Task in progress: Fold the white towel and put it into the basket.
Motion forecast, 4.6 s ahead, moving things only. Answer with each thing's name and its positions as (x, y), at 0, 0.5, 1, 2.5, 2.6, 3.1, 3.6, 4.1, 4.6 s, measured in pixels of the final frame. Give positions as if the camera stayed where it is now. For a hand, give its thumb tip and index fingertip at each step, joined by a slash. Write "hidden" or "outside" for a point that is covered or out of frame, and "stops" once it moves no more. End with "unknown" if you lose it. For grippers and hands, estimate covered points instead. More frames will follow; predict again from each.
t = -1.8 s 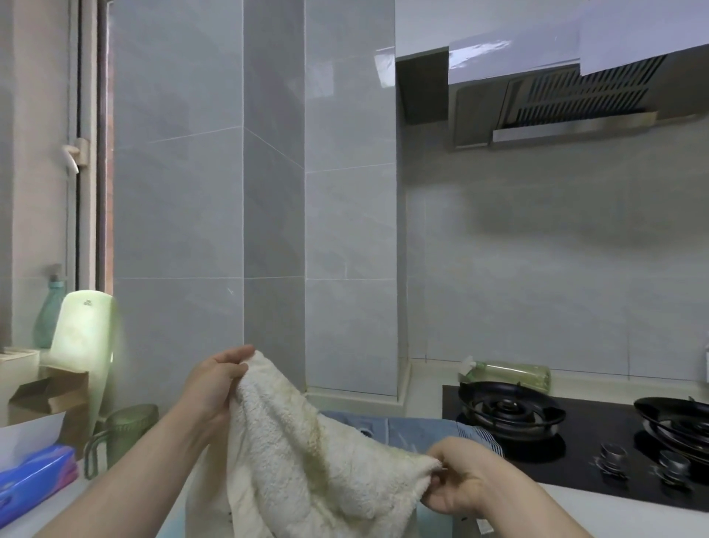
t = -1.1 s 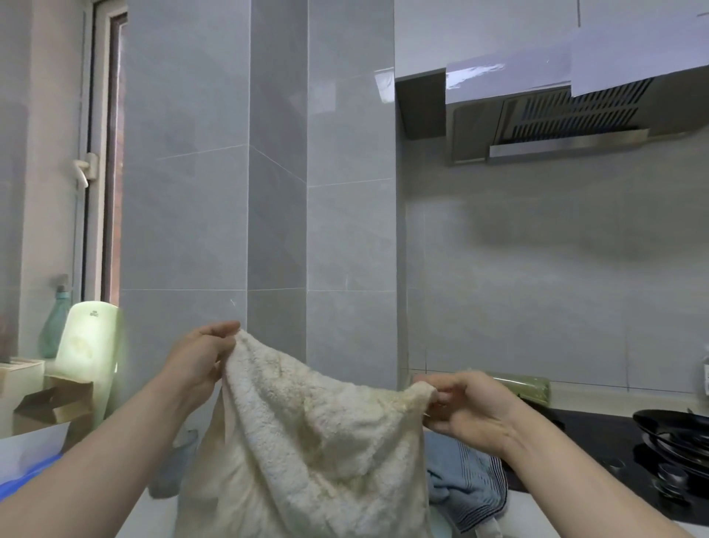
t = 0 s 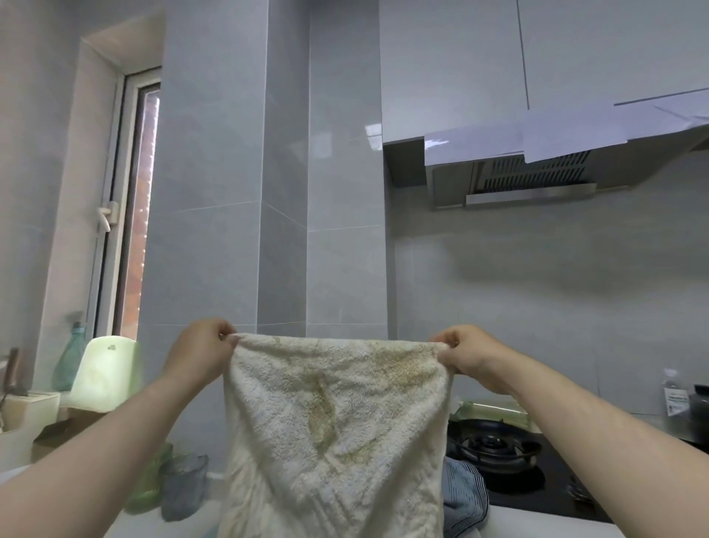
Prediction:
white towel with red stripe: (337, 446) (337, 450) (335, 464) outside outside outside stops
left hand: (233, 334)/(236, 339) (222, 340)/(224, 348) (228, 385)/(232, 387) outside outside outside outside outside outside
right hand: (438, 355)/(427, 353) (436, 336)/(440, 336) (432, 374)/(433, 374) outside outside outside outside outside outside

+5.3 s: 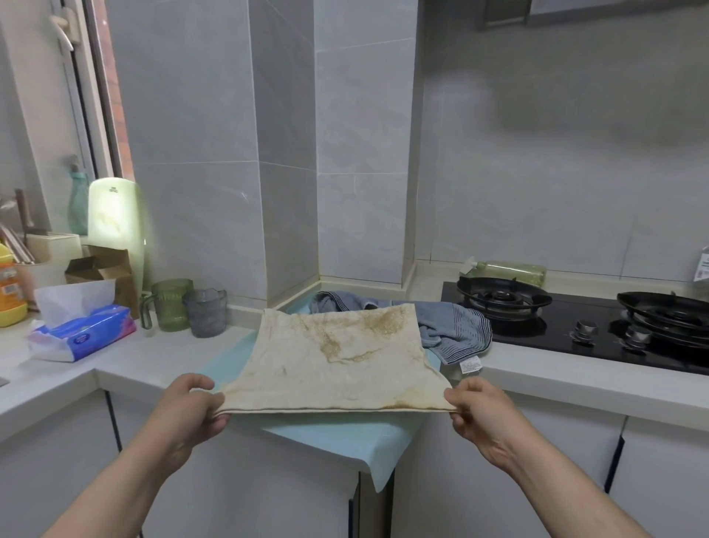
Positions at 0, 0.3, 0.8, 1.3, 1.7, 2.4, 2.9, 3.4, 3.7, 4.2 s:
white towel with red stripe: (338, 364) (339, 361) (333, 371) (332, 372) (331, 370) (330, 349) (331, 402) (330, 402) (329, 392) (332, 395)
left hand: (216, 401)/(217, 387) (227, 405)/(236, 393) (223, 414)/(233, 392) (222, 415)/(231, 395) (226, 400)/(233, 383) (219, 354)/(223, 357) (217, 361)/(220, 376) (243, 361)/(235, 381) (242, 346)/(238, 363) (248, 358)/(255, 359)
right hand: (444, 397)/(456, 393) (440, 382)/(435, 381) (429, 443)/(415, 417) (431, 447)/(418, 423) (435, 442)/(422, 416) (438, 359)/(430, 358) (450, 364)/(445, 376) (419, 355)/(424, 367) (416, 349)/(418, 357) (423, 358)/(415, 363)

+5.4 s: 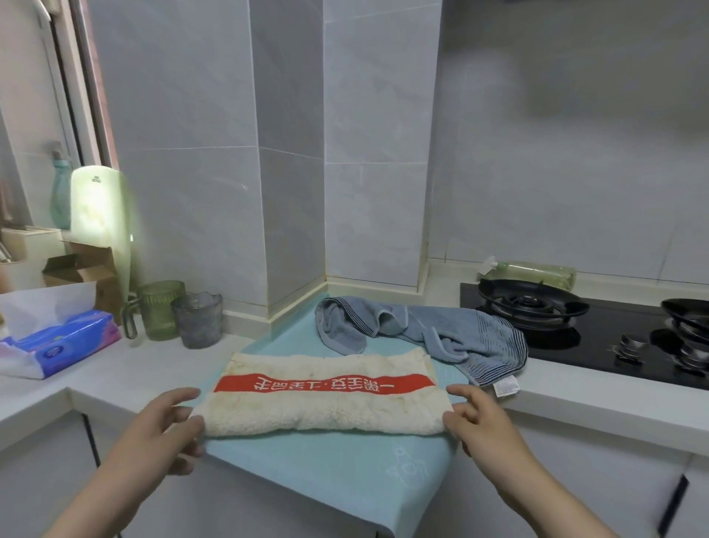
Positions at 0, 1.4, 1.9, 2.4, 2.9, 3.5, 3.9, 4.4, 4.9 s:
white towel with red stripe: (326, 395) (330, 405) (337, 393) (336, 397) (344, 396) (355, 399) (329, 400) (311, 399) (316, 398)
left hand: (200, 425)/(206, 403) (236, 384)/(233, 374) (240, 382)/(245, 359) (356, 400)/(336, 357) (364, 417)/(340, 362) (418, 411)/(390, 364) (260, 333)/(290, 352) (276, 374)/(283, 383) (287, 388)/(299, 356)
right hand: (445, 417)/(442, 394) (437, 401)/(438, 402) (440, 383)/(421, 359) (430, 378)/(423, 360) (436, 397)/(425, 373) (449, 364)/(438, 346) (342, 337)/(342, 323) (339, 355)/(333, 338) (355, 373)/(350, 347)

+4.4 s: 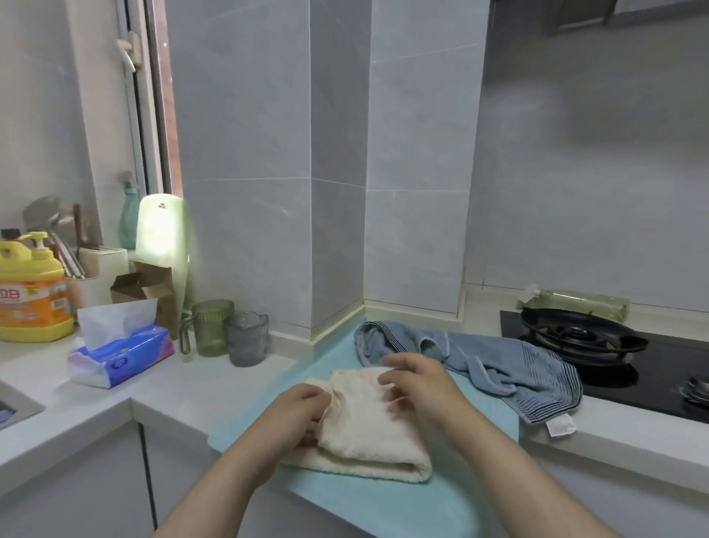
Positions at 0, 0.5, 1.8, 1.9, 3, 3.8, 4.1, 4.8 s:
white towel with red stripe: (360, 425) (363, 423) (348, 425) (350, 425) (343, 417) (391, 410) (395, 422) (397, 424)
left hand: (326, 396)/(332, 406) (335, 411)/(345, 379) (345, 408)/(340, 392) (346, 413)/(339, 382) (309, 407)/(316, 382) (352, 389)/(364, 362) (356, 411)/(365, 399) (353, 438)/(363, 400)
right hand: (388, 381)/(381, 364) (402, 400)/(396, 373) (372, 431)/(377, 393) (374, 427)/(378, 391) (369, 416)/(379, 391) (432, 337)/(440, 314) (429, 423)/(421, 402) (448, 440)/(429, 398)

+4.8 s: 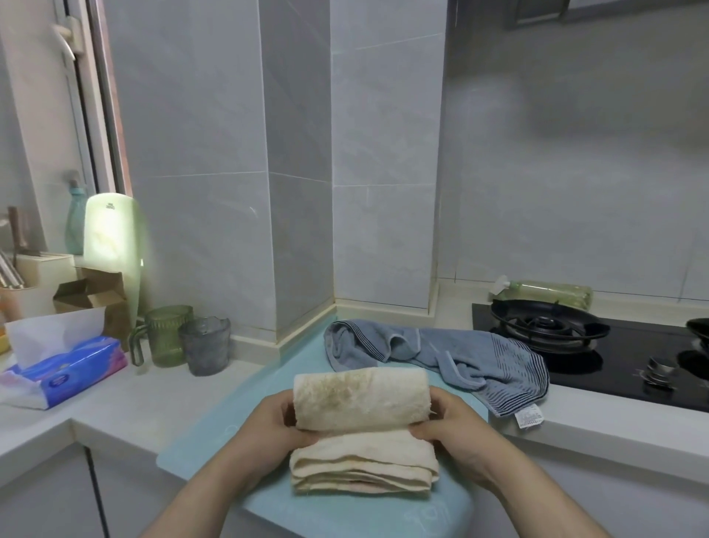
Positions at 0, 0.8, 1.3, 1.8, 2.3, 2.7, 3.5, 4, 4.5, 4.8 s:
white towel with red stripe: (362, 428) (364, 447) (370, 454) (368, 454) (370, 457) (366, 456) (350, 392) (350, 395) (350, 390) (350, 389)
left hand: (315, 447)/(327, 405) (304, 438)/(317, 428) (368, 416)/(367, 432) (365, 433)/(366, 394) (357, 427)/(355, 393) (337, 430)/(299, 388) (324, 419)/(315, 373) (324, 418)/(320, 376) (331, 398)/(322, 378) (322, 394)/(316, 379)
right hand: (415, 441)/(396, 398) (418, 446)/(401, 426) (425, 450)/(398, 438) (380, 407)/(392, 433) (385, 420)/(382, 399) (395, 429)/(426, 398) (378, 394)/(385, 368) (374, 415)/(384, 370) (379, 391)/(383, 368) (382, 387)/(392, 360)

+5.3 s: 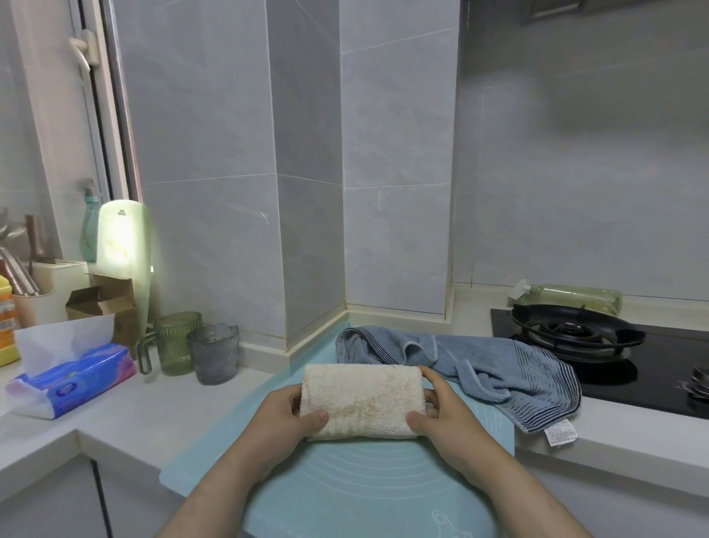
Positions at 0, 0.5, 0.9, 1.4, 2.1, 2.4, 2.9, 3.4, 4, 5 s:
white towel with red stripe: (362, 402) (361, 398) (361, 397) (361, 397) (362, 387) (362, 387) (394, 323) (542, 244) outside outside
left hand: (324, 418)/(330, 401) (325, 406)/(313, 359) (325, 402)/(315, 356) (322, 403)/(315, 357) (322, 408)/(308, 363) (327, 395)/(313, 356) (350, 326)/(346, 288) (487, 257)/(480, 223) outside outside
right hand: (409, 419)/(408, 370) (404, 411)/(412, 358) (405, 409)/(408, 362) (408, 407)/(413, 360) (401, 397)/(413, 350) (402, 410)/(408, 360) (447, 348)/(450, 314) (616, 265)/(614, 216) outside outside

